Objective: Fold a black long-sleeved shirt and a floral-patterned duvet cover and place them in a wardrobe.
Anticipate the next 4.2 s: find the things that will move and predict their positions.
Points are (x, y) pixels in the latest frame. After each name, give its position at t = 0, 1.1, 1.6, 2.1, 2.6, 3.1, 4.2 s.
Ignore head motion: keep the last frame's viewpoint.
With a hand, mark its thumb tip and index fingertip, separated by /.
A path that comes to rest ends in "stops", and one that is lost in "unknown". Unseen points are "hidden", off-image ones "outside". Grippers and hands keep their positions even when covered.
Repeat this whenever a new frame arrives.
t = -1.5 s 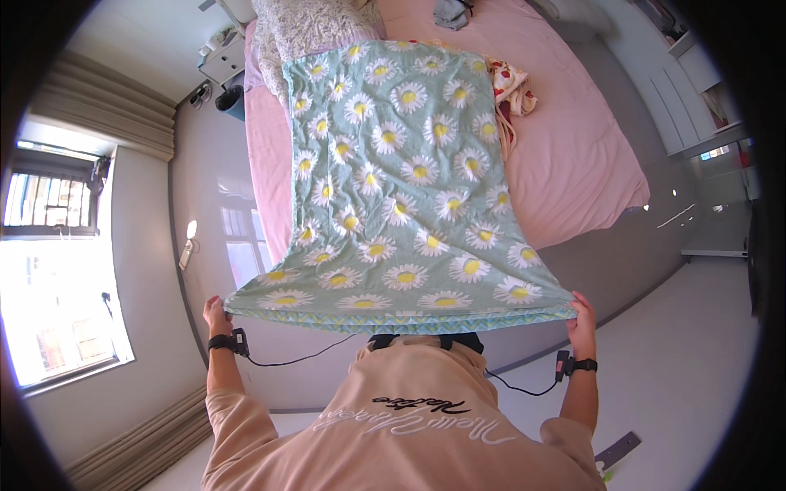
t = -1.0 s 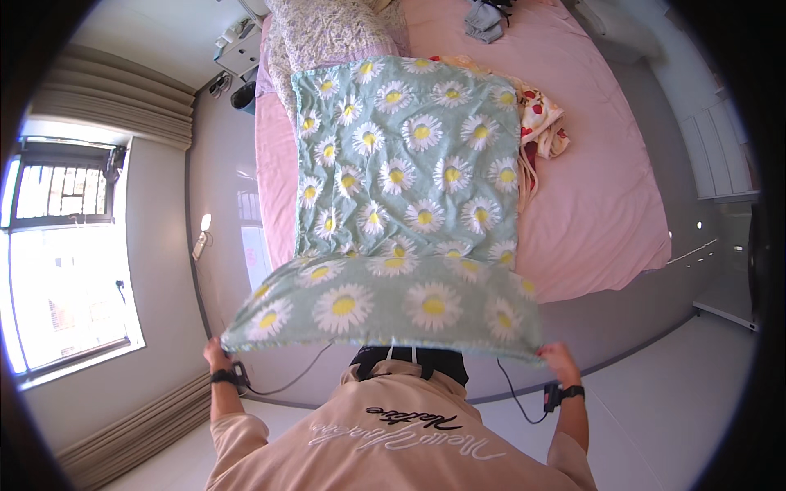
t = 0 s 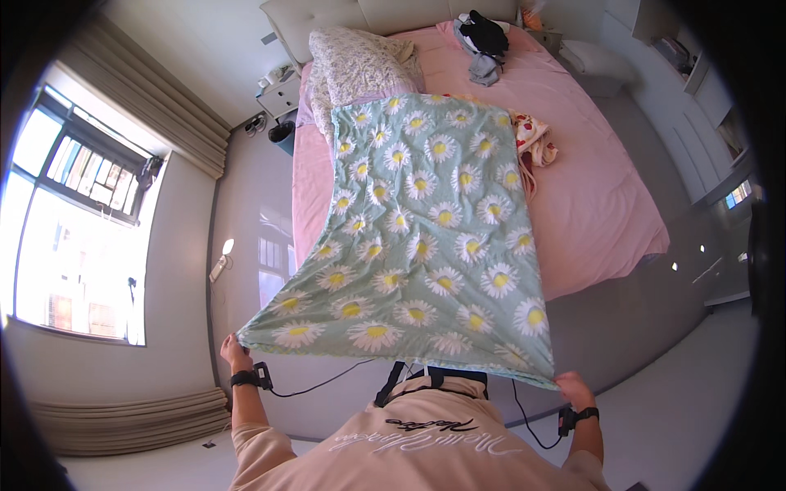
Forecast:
green daisy-patterned duvet cover: (418, 233) (395, 192) (409, 150) (421, 160) (419, 166) (414, 163) (443, 168)
left hand: (231, 330)/(233, 329) (223, 286)/(225, 283) (239, 170)/(243, 170) (281, 149)/(283, 145) (332, 151)/(327, 142) (371, 133)/(366, 135) (425, 151)/(427, 133)
right hand: (557, 380)/(553, 382) (611, 210)/(608, 208) (551, 119)/(549, 119) (535, 111)/(533, 113) (505, 115)/(507, 112) (467, 121)/(469, 119) (544, 206)/(551, 202)

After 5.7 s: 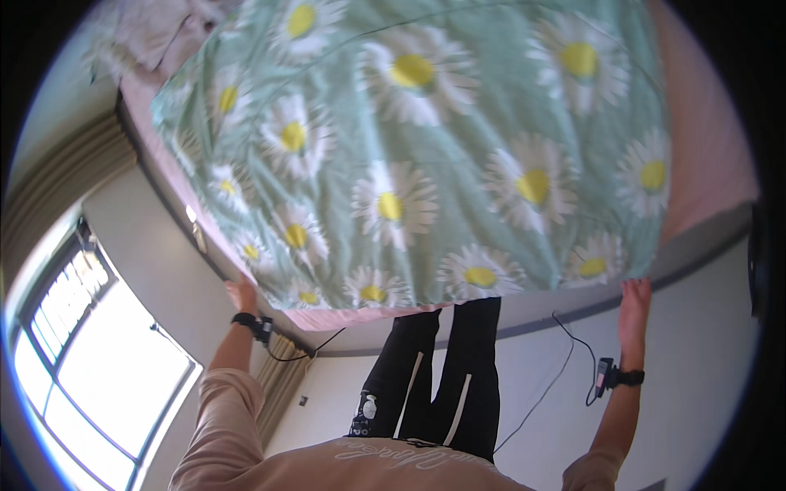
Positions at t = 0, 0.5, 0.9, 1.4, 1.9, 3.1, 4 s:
green daisy-patterned duvet cover: (411, 147) (359, 193) (345, 159) (286, 119) (359, 42) (313, 47) (205, 145)
left hand: (238, 274)/(226, 274) (302, 294)/(309, 284) (288, 313)/(289, 304) (210, 287)/(221, 275) (202, 112)/(201, 118) (311, 100)/(287, 70) (336, 147)/(350, 126)
right hand: (631, 279)/(637, 260) (668, 246)/(655, 236) (662, 252)/(658, 242) (724, 230)/(720, 214) unknown

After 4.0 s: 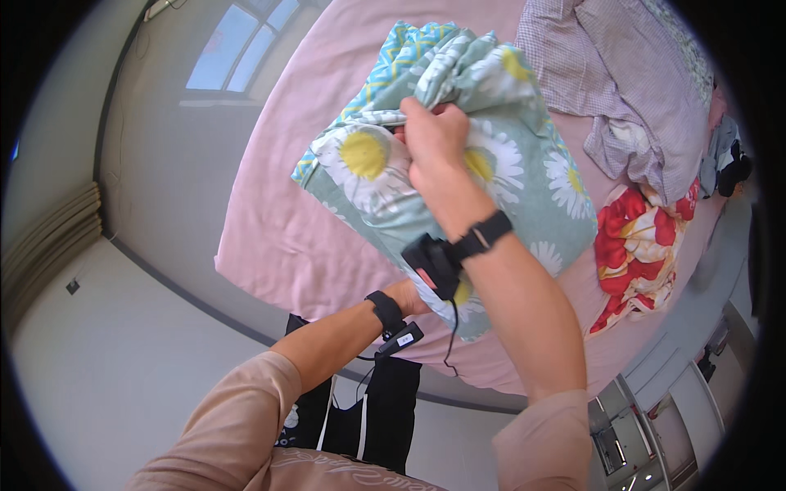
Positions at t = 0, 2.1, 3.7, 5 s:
green daisy-patterned duvet cover: (461, 166) (466, 193) (525, 360) (635, 329)
left hand: (447, 286)/(463, 285) (357, 104)/(349, 117) (551, 321)/(542, 322) (646, 305)/(642, 305)
right hand: (400, 103)/(407, 103) (520, 275)/(511, 252) (495, 409)/(489, 403) (621, 359)/(620, 355)

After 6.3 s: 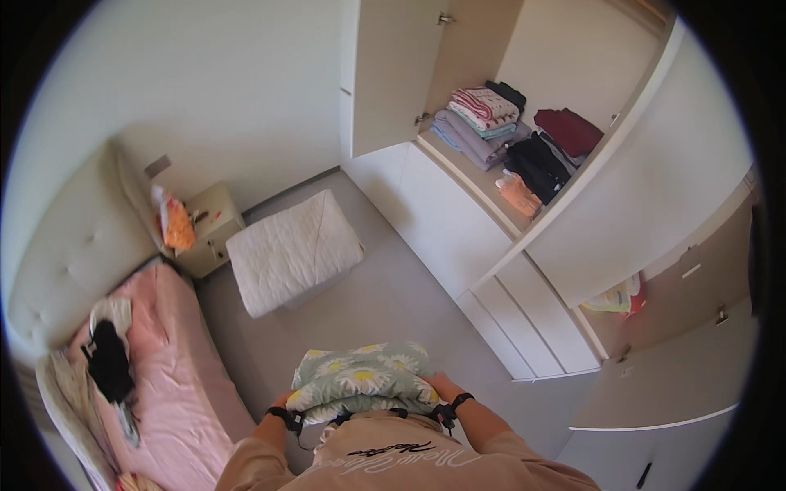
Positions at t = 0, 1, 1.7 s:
green daisy-patterned duvet cover: (362, 381) (459, 121) (479, 104)
left hand: (300, 390)/(307, 391) (423, 127)/(423, 122) (464, 116)/(462, 113)
right hand: (416, 381)/(425, 380) (524, 138)/(525, 135) (520, 96)/(522, 94)

